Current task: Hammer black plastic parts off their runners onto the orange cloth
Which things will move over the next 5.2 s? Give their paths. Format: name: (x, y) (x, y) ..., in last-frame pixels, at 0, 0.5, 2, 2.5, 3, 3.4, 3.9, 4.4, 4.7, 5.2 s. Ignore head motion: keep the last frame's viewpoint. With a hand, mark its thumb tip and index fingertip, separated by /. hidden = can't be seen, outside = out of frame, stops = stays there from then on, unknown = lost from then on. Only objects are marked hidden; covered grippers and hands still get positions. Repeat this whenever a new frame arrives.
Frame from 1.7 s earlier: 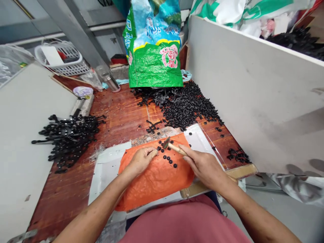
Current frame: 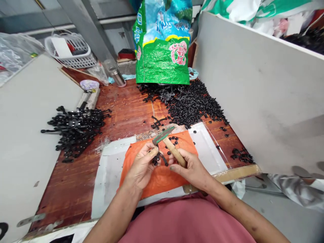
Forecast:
small wooden-handled hammer: (174, 150) (177, 148) (192, 154) (192, 155) (193, 156) (192, 154) (189, 151) (184, 148) (181, 150) (180, 150)
black plastic runner strip: (160, 156) (166, 159) (161, 152) stops
left hand: (161, 148)/(155, 149) (161, 157)/(164, 154) (160, 147)/(158, 157) (161, 148)/(159, 157) (160, 148)/(158, 158) (161, 148)/(159, 157) stops
right hand: (168, 166)/(171, 163) (171, 162)/(173, 161) (196, 160)/(189, 148) (196, 162)/(190, 151) (196, 162)/(190, 151) (196, 161)/(190, 150) (194, 159)/(187, 145) (191, 157)/(181, 141) (192, 158)/(180, 144) (189, 157)/(179, 143)

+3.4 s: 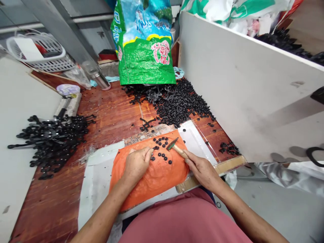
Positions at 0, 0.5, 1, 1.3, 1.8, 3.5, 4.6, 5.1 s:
small wooden-handled hammer: (182, 153) (178, 150) (173, 148) (171, 150) (170, 151) (167, 153) (165, 161) (181, 157)
black plastic runner strip: (152, 154) (153, 152) (153, 153) (153, 155) (153, 155) (153, 165) (154, 176) (146, 174)
left hand: (151, 150)/(149, 160) (151, 150)/(149, 157) (151, 150)/(150, 158) (151, 150)/(150, 157) (151, 150)/(149, 157) (153, 156)/(157, 150) (151, 171)/(155, 162) (147, 160)/(151, 158)
right hand: (187, 160)/(180, 149) (184, 158)/(176, 144) (180, 156)/(170, 141) (182, 157)/(169, 144) (179, 156)/(168, 143) (162, 166)/(160, 164) (160, 174)/(158, 172) (178, 166)/(176, 166)

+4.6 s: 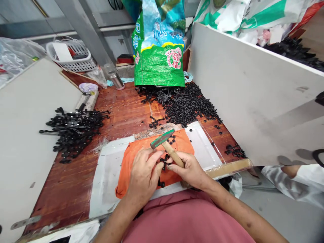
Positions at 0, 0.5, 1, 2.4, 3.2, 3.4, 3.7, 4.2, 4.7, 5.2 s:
small wooden-handled hammer: (173, 155) (189, 153) (193, 154) (180, 155) (199, 150) (199, 150) (198, 150) (198, 149) (199, 149) (180, 149)
black plastic runner strip: (163, 167) (155, 166) (161, 161) (161, 162) (95, 120) hidden hidden hidden hidden hidden
black plastic runner strip: (156, 122) (156, 122) (156, 122) (156, 122) (156, 122) (156, 122) (159, 121) (146, 120) (165, 152) (169, 158)
left hand: (161, 162)/(164, 155) (157, 153)/(160, 153) (160, 149)/(163, 149) (160, 152)/(162, 147) (99, 123)/(93, 117) unknown
right hand: (168, 166)/(167, 164) (185, 161)/(183, 161) (197, 160)/(191, 156) (189, 162)/(180, 149) (201, 156)/(196, 144) (201, 156)/(196, 146) (200, 155)/(194, 148) (200, 156)/(193, 149) (195, 156)/(192, 154) (176, 157)/(180, 161)

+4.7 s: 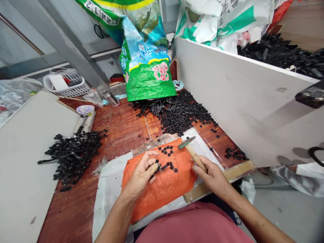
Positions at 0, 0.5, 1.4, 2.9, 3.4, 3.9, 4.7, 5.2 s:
small wooden-handled hammer: (196, 158) (176, 162) (195, 162) (163, 165) (194, 165) stops
black plastic runner strip: (161, 167) (167, 172) (161, 178) (150, 189) (161, 172) stops
left hand: (159, 162)/(158, 156) (168, 169)/(171, 165) (159, 168)/(159, 173) (150, 181)/(150, 186) (158, 166)/(158, 171) stops
right hand: (192, 166)/(189, 164) (173, 171)/(178, 175) (195, 170)/(192, 169) (166, 163)/(166, 165) (198, 170)/(191, 160) stops

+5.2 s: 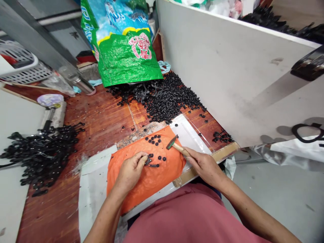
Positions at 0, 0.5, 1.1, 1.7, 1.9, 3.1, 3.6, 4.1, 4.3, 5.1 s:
small wooden-handled hammer: (183, 151) (182, 152) (173, 152) (169, 152) (165, 157) (159, 150) (168, 151) (182, 154) stops
black plastic runner strip: (150, 163) (150, 163) (149, 163) (150, 164) (149, 164) (149, 160) (149, 176) (154, 176) (154, 176) (155, 174)
left hand: (147, 157)/(149, 160) (146, 157)/(147, 160) (146, 158)/(148, 160) (145, 158)/(149, 159) (145, 158)/(149, 158) (147, 167)/(150, 154) (151, 165)/(149, 174) (155, 163)/(153, 173) stops
right hand: (187, 157)/(179, 147) (187, 158)/(179, 148) (179, 158)/(170, 149) (175, 158)/(166, 146) (173, 162)/(164, 150) (157, 162)/(160, 164) (167, 161)/(165, 161) (188, 161)/(181, 152) stops

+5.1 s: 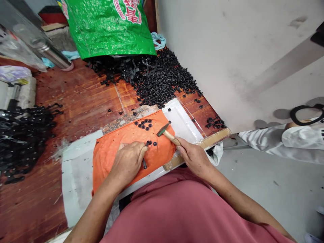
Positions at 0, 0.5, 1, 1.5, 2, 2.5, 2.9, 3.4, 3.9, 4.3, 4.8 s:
small wooden-handled hammer: (174, 140) (168, 143) (168, 143) (166, 142) (159, 131) (145, 141) (157, 126) (174, 134) (173, 136) (158, 143) (164, 140)
black plastic runner strip: (145, 159) (147, 158) (147, 159) (148, 159) (138, 160) (107, 175) (123, 161) (139, 157) (142, 158) (143, 159) (145, 158)
left hand: (146, 147)/(143, 157) (148, 147)/(145, 156) (147, 147)/(146, 156) (148, 147)/(145, 156) (140, 149)/(137, 161) (118, 156)/(114, 177) (125, 149)/(122, 164) (139, 145)/(134, 159) (142, 147)/(139, 156) stops
right hand: (179, 147)/(172, 139) (176, 151)/(166, 137) (173, 151)/(164, 136) (174, 149)/(165, 135) (161, 140)/(159, 137) (147, 140)/(148, 142) (158, 135)/(154, 127) (179, 141)/(173, 131) (179, 143)/(171, 132) (169, 149)/(157, 136) (171, 147)/(160, 133)

